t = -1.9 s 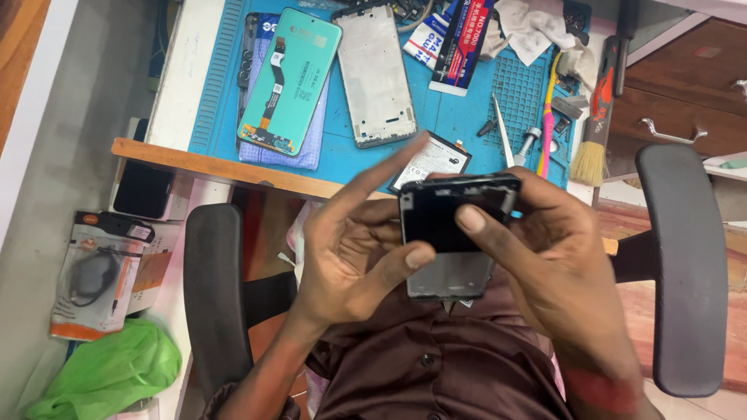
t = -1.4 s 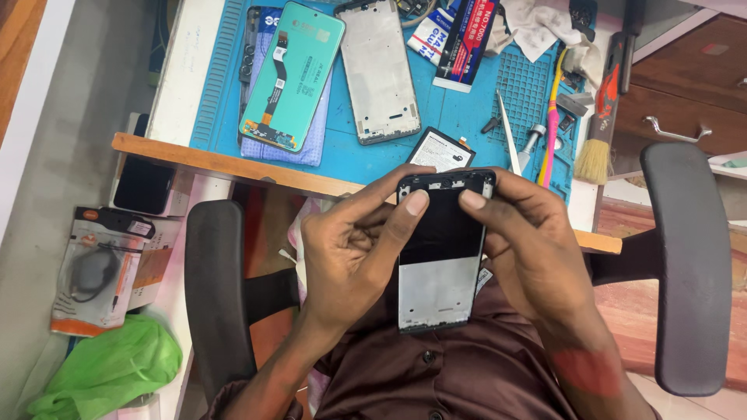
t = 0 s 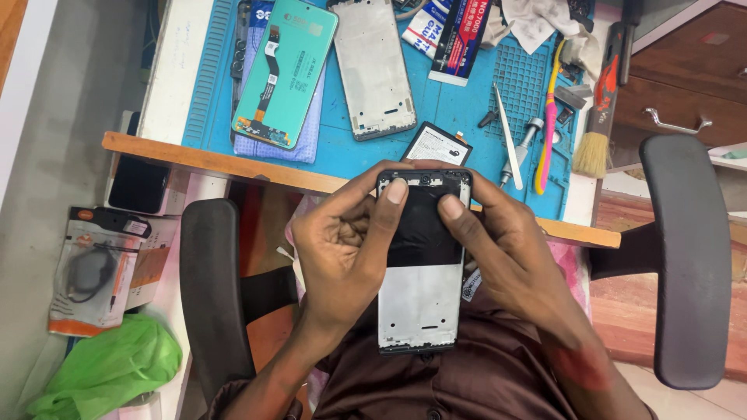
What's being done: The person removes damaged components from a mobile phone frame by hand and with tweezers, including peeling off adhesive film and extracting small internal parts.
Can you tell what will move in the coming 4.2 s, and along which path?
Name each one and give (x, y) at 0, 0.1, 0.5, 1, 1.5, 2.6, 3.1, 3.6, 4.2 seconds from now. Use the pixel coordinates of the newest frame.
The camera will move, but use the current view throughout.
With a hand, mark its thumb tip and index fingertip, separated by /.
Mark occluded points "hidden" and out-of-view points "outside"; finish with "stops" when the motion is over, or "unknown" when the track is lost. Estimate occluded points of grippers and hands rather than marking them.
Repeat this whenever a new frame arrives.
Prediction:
phone frame with black film: (421, 259) (423, 258) (414, 256) (436, 239) (433, 241) (451, 237) (445, 241) (427, 244) (408, 251)
left hand: (399, 188)/(410, 163) (400, 189)/(411, 162) (381, 180)/(393, 157) (394, 184)/(399, 141) (395, 186)/(397, 148) (442, 214)/(409, 128) (410, 198)/(404, 155) (401, 189)/(400, 156) (371, 176)/(378, 206)
right hand: (445, 205)/(422, 180) (449, 203)/(425, 180) (442, 236)/(430, 181) (467, 190)/(444, 160) (435, 198)/(432, 171) (471, 180)/(454, 160) (468, 190)/(452, 168) (461, 198)/(441, 181) (424, 225)/(417, 181)

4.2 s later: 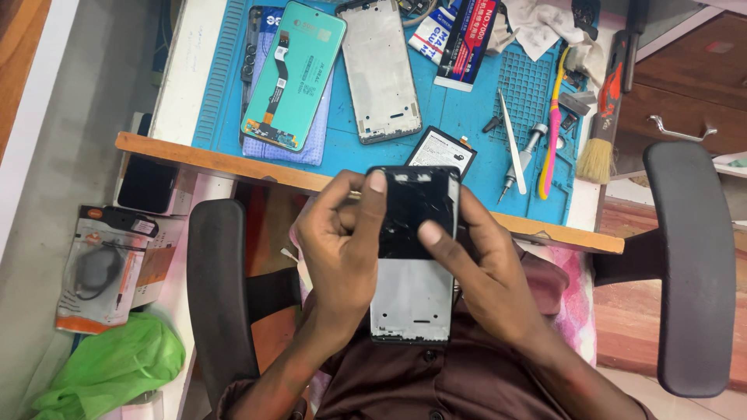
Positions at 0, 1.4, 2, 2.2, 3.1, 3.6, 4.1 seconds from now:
phone frame with black film: (413, 254) (421, 270) (422, 277) (425, 280) (433, 286) (435, 289) (437, 290)
left hand: (378, 180)/(384, 209) (416, 219)/(424, 206) (422, 235)/(426, 217) (422, 238)/(420, 218) (421, 243)/(423, 213) (437, 238)/(427, 215) (420, 213)/(417, 185)
right hand: (429, 229)/(422, 185) (424, 269)/(419, 218) (427, 266)/(423, 220) (428, 268)/(423, 218) (433, 260)/(422, 227) (438, 255)/(422, 248) (440, 250)/(419, 242)

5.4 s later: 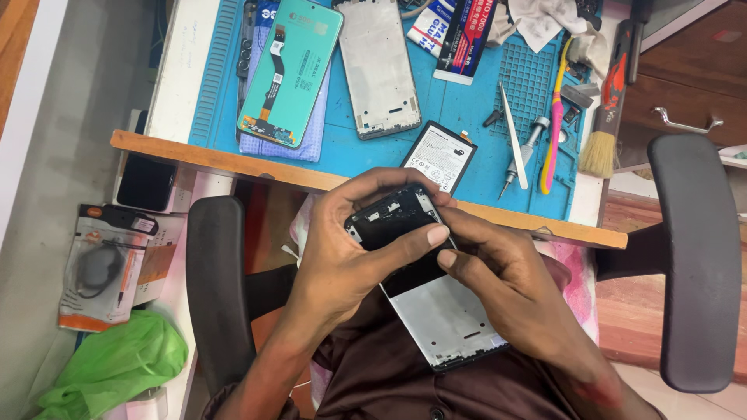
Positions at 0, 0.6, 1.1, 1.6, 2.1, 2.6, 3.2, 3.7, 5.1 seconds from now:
phone frame with black film: (423, 276) (419, 274) (418, 275) (421, 275) (428, 278) (439, 284) (443, 271) (457, 269) (416, 235)
left hand: (439, 234)/(433, 191) (431, 213)/(434, 187) (424, 225)/(432, 192) (427, 215)/(437, 185) (428, 212)/(437, 174) (399, 200)/(451, 151) (346, 176)/(326, 150) (391, 240)/(397, 186) (378, 186)/(379, 145)
right hand: (444, 252)/(422, 211) (443, 243)/(424, 216) (442, 252)/(423, 218) (449, 242)/(428, 214) (444, 237)/(418, 220) (450, 224)/(423, 239) (486, 206)/(493, 261) (485, 206)/(455, 210) (456, 286)/(449, 226)

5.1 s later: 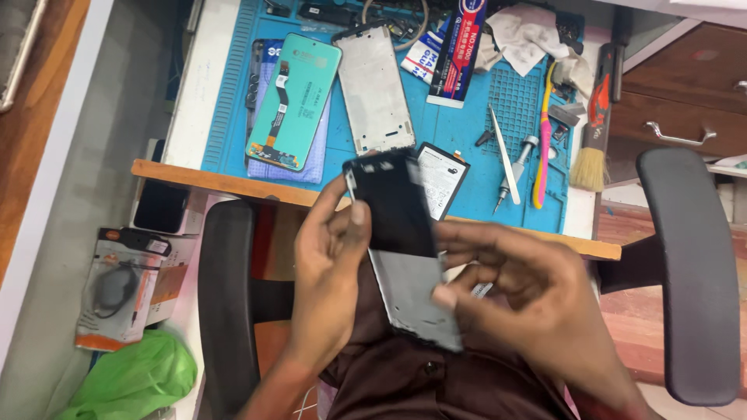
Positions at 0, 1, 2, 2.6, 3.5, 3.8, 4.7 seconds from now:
phone frame with black film: (403, 247) (364, 258) (376, 263) (355, 264) (375, 226) (375, 226) (369, 230)
left hand: (365, 203)/(367, 166) (347, 244)/(403, 218) (365, 224)/(409, 216) (359, 213)/(383, 222) (400, 222)/(372, 140) (399, 221)/(370, 138) (391, 213)/(378, 164)
right hand: (441, 295)/(433, 238) (439, 246)/(446, 220) (410, 253)/(397, 295) (397, 291)/(375, 299) (401, 265)/(387, 257) (404, 258)/(387, 257) (387, 267)/(372, 254)

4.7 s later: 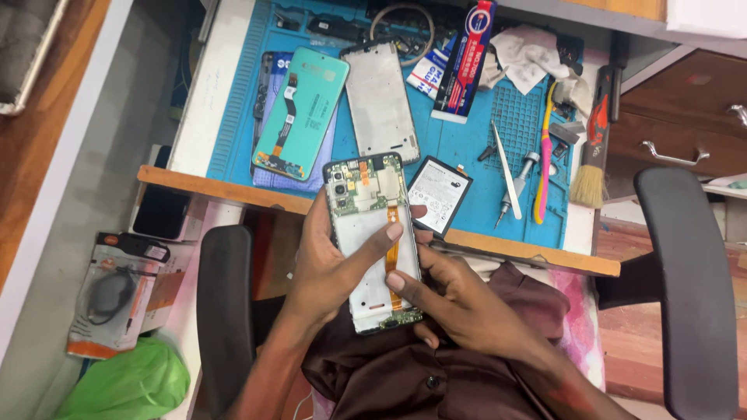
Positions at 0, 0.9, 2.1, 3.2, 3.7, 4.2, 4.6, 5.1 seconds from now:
phone frame with black film: (373, 243) (449, 207) (507, 268) (342, 204) (353, 221) (354, 240) (376, 270) (355, 262)
red and blue glue tube: (463, 61) (463, 61) (463, 61) (463, 61) (463, 61) (455, 117) (437, 182) (404, 193)
left hand: (396, 227)/(384, 179) (322, 189)/(333, 170) (518, 299)/(509, 163) (242, 146)/(336, 124) (269, 152)/(346, 121) (320, 204)/(393, 157) (378, 280)/(413, 173) (350, 252)/(409, 180)
right hand: (391, 280)/(375, 266) (471, 225)/(443, 231) (483, 330)/(465, 370) (615, 63)/(619, 56) (514, 64)/(539, 70) (454, 136)/(458, 107) (450, 204)/(425, 170) (481, 179)/(472, 153)

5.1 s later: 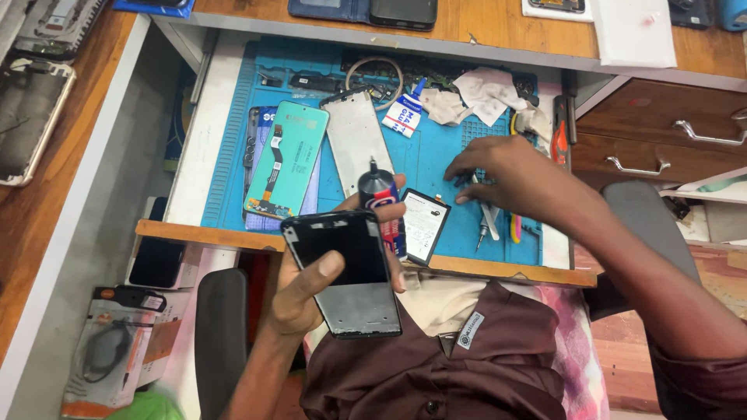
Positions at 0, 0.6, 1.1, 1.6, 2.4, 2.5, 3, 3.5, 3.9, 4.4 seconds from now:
phone frame with black film: (345, 274) (377, 289) (369, 286) (368, 286) (368, 288) (368, 287) (367, 291) (358, 273) (356, 263) (366, 280)
red and blue glue tube: (384, 208) (425, 232) (411, 232) (406, 233) (408, 235) (407, 232) (408, 239) (384, 218) (372, 209) (393, 214)
small black glue cap: (462, 181) (464, 183) (455, 195) (456, 198) (451, 202) (438, 208) (443, 212) hidden hidden hidden
left hand: (340, 262)/(391, 198) (389, 292)/(432, 234) (384, 290)/(432, 241) (382, 289)/(431, 243) (378, 286)/(430, 251) (378, 287)/(430, 254) (381, 285)/(427, 263) (334, 228)/(410, 211) (288, 190)/(393, 186) (306, 202)/(401, 187)
right hand: (460, 196)/(449, 174) (470, 185)/(460, 168) (461, 195)/(445, 174) (460, 200)/(445, 177) (455, 200)/(447, 196) (448, 205)/(441, 197) (450, 205)/(440, 198) (468, 145)/(476, 134) (460, 159)/(471, 142) (423, 218)/(400, 160)

